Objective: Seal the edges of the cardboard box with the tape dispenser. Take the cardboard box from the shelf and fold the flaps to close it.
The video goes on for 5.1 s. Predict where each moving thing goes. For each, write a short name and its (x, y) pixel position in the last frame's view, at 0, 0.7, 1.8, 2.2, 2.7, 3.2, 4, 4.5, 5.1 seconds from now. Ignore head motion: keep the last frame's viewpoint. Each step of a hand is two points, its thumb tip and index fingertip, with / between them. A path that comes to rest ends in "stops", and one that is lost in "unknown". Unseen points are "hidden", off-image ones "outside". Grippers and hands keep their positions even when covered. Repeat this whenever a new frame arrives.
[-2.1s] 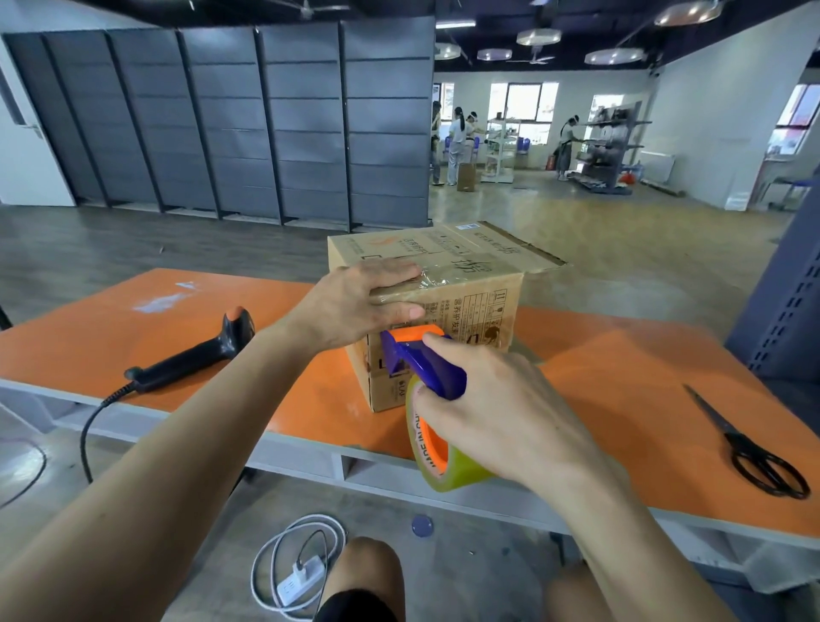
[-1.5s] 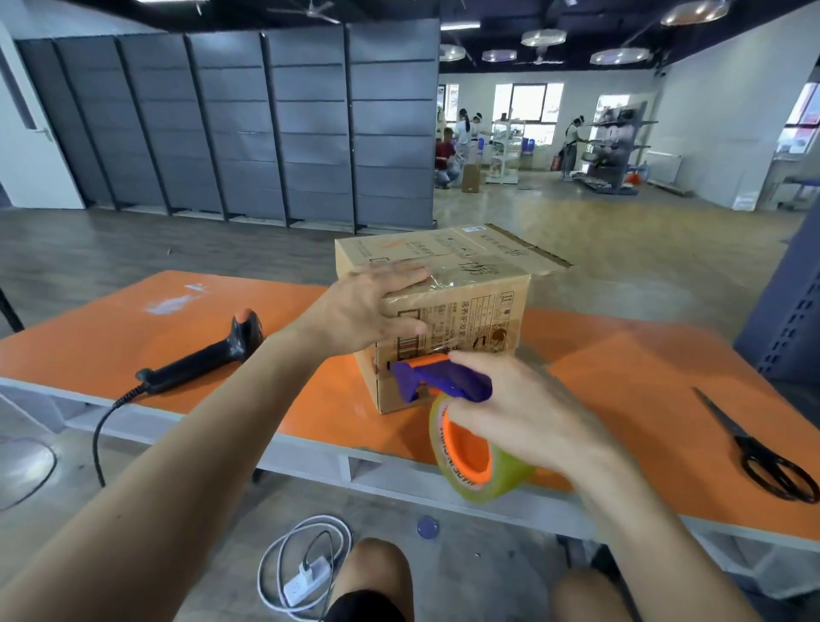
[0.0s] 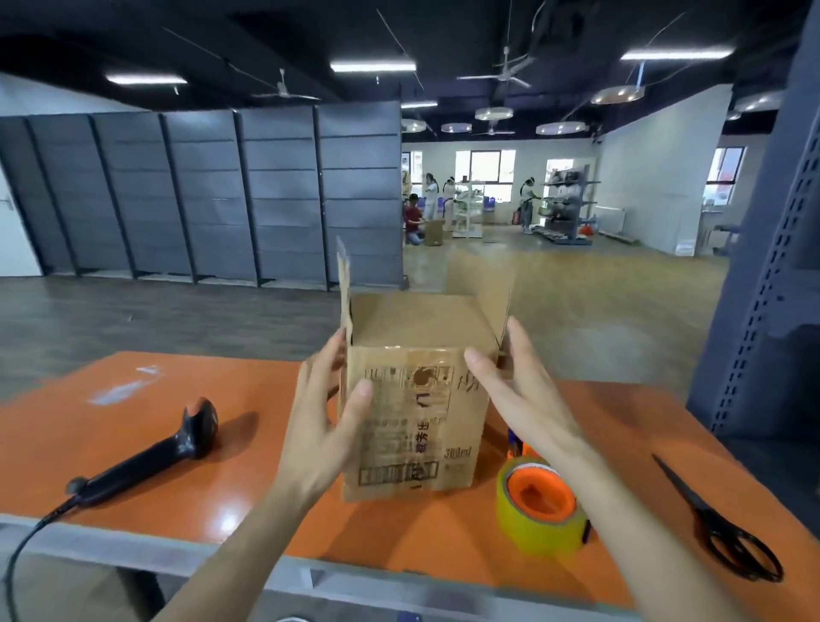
brown cardboard box with black print: (415, 391) (404, 405) (468, 304) (659, 278) (643, 302) (394, 311) (268, 352) (250, 350) (259, 349)
left hand: (367, 380)/(344, 326) (397, 347)/(381, 306) (472, 289)/(449, 246) (673, 259)/(644, 207) (665, 282)/(632, 237) (395, 267)/(384, 248) (241, 289)/(243, 306) (302, 296)/(290, 259) (720, 347)/(735, 301)
right hand: (466, 349)/(493, 306) (427, 344)/(428, 304) (511, 297)/(541, 264) (738, 264)/(788, 219) (707, 281)/(735, 257) (427, 276)/(463, 261) (260, 306)/(296, 290) (305, 311)/(330, 281) (738, 354)/(733, 314)

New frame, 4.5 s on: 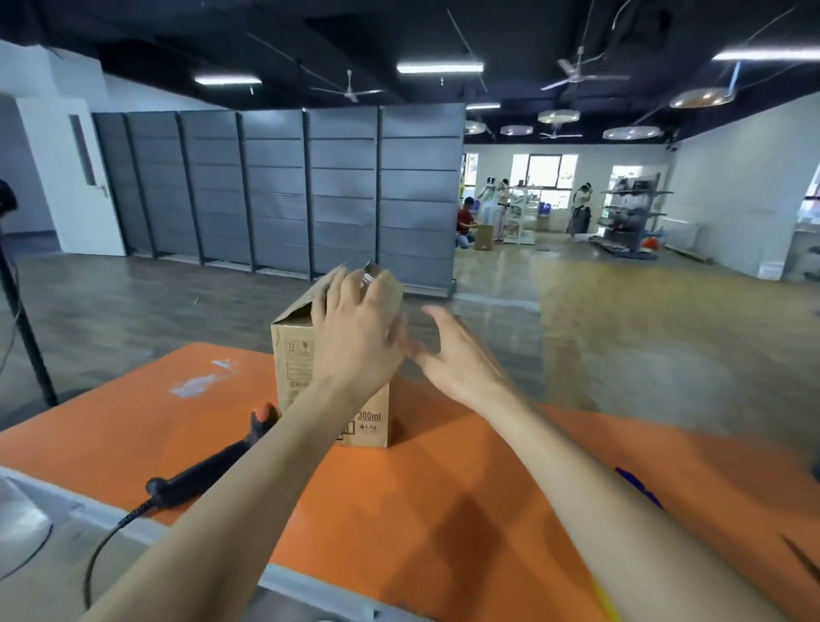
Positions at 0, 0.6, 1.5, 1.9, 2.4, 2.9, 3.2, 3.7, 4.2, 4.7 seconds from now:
blue and orange tape dispenser: (638, 487) (638, 487) (638, 487) (638, 487) (638, 487) (638, 487) (638, 487) (638, 487) (644, 538) (644, 515)
yellow tape roll: (605, 600) (605, 600) (605, 600) (605, 600) (605, 600) (605, 600) (605, 600) (605, 600) (648, 596) (649, 564)
cardboard box with blue stripe: outside outside outside hidden outside (582, 368) (490, 409) (497, 422) (507, 424) (507, 424)
left hand: (396, 317)/(385, 276) outside unknown
right hand: (399, 334)/(421, 301) outside unknown

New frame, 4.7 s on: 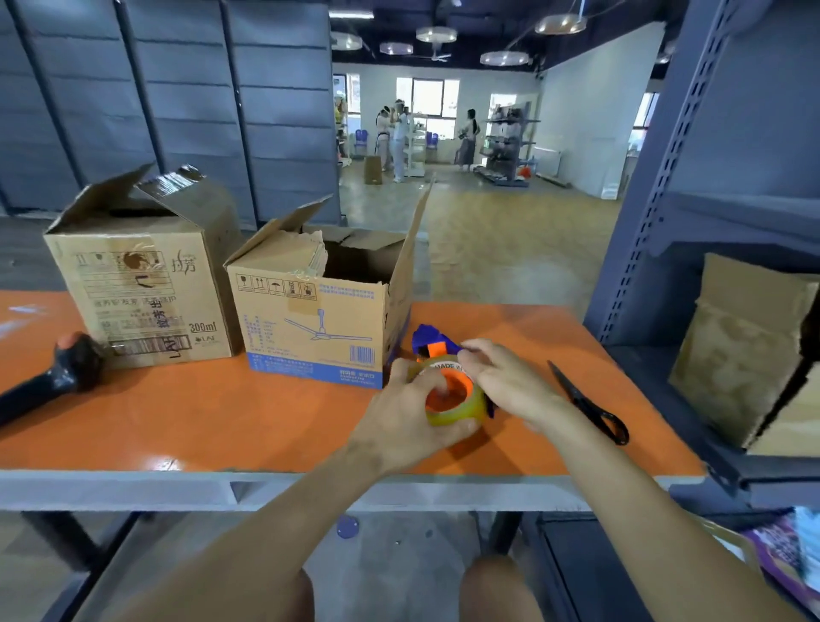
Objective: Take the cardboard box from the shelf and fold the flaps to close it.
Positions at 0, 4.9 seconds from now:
blue and orange tape dispenser: (442, 359) (554, 322)
yellow tape roll: (454, 398) (478, 374)
left hand: (473, 427)/(447, 395) (440, 359)/(436, 342)
right hand: (460, 350)/(453, 356) (468, 367)/(453, 329)

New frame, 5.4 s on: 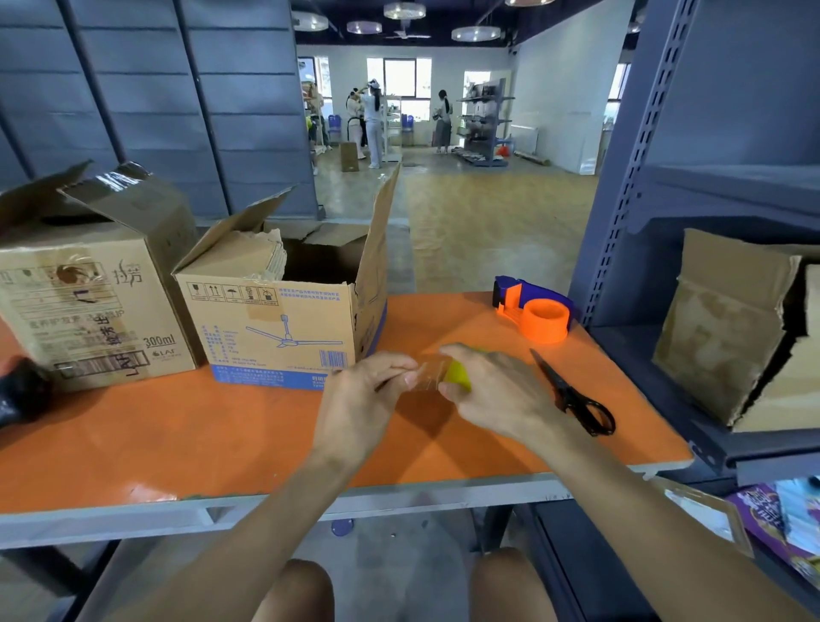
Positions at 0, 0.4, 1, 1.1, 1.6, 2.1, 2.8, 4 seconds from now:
yellow tape roll: (457, 375) (461, 374) (470, 384) (471, 387) (453, 388) (444, 402) stops
cardboard box with blue stripe: (284, 308) (284, 308) (284, 308) (284, 308) (284, 308) (280, 302) (331, 271) (304, 304)
left hand: (412, 373)/(419, 368) (390, 383)/(395, 384) (386, 387)/(392, 393) (383, 386)/(387, 393) (345, 363)/(346, 364) (347, 278)/(335, 299) (268, 234)/(281, 236) (243, 209)/(246, 231)
right hand: (441, 380)/(435, 341) (421, 375)/(418, 367) (423, 389)/(423, 370) (422, 388)/(426, 365) (417, 391)/(425, 346) (381, 357)/(393, 311) (337, 285)/(339, 219) (309, 256)/(308, 232)

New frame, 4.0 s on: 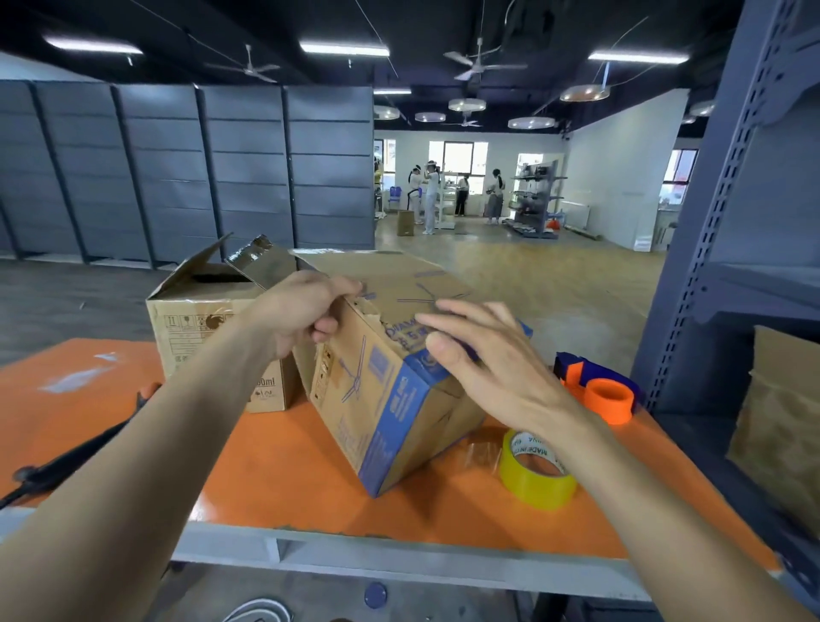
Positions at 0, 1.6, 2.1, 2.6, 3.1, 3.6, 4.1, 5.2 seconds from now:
cardboard box with blue stripe: (404, 365) (378, 338) (356, 345) (360, 346) (371, 348) stops
left hand: (363, 286)/(362, 302) (366, 343)/(366, 366) (345, 319)/(346, 317) (317, 325)/(335, 315) (338, 307)/(355, 300) (337, 304)/(356, 299) (339, 304)/(350, 300) (377, 313)/(394, 320)
right hand: (429, 332)/(417, 309) (427, 360)/(417, 323) (390, 358)/(402, 306) (378, 341)/(399, 309) (412, 324)/(420, 316) (424, 332)/(432, 326) (418, 332)/(416, 317) (437, 322)/(435, 325)

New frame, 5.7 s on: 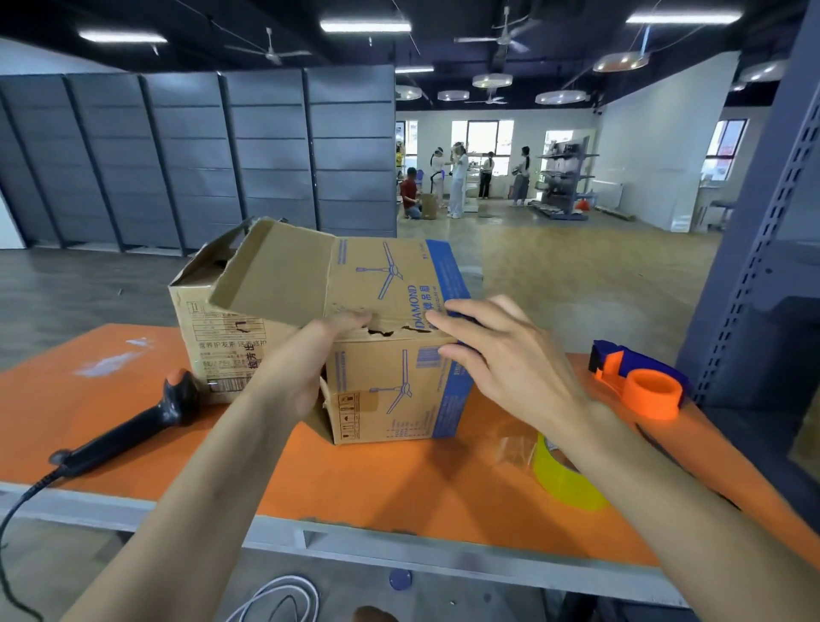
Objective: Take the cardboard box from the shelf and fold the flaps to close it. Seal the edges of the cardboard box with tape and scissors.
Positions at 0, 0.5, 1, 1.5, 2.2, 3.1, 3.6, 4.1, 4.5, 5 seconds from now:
cardboard box with blue stripe: (391, 340) (388, 336) (404, 363) (411, 366) (411, 366) (406, 366) (384, 346) (410, 339) (452, 337) (478, 368)
left hand: (376, 314)/(378, 309) (358, 301)/(375, 318) (355, 296)/(369, 308) (371, 303)/(373, 326) (371, 304)/(378, 326) (350, 283)/(362, 304) (345, 221)/(349, 243) (500, 274)/(488, 274) (518, 287)/(509, 288) (528, 331)/(532, 282)
right hand: (447, 345)/(436, 310) (441, 335)/(437, 309) (442, 337)/(448, 319) (417, 334)/(404, 313) (419, 336)/(408, 315) (540, 343)/(531, 312) (550, 437)/(530, 421) (525, 445)/(531, 422) (522, 406)/(520, 382) (542, 369)/(543, 376)

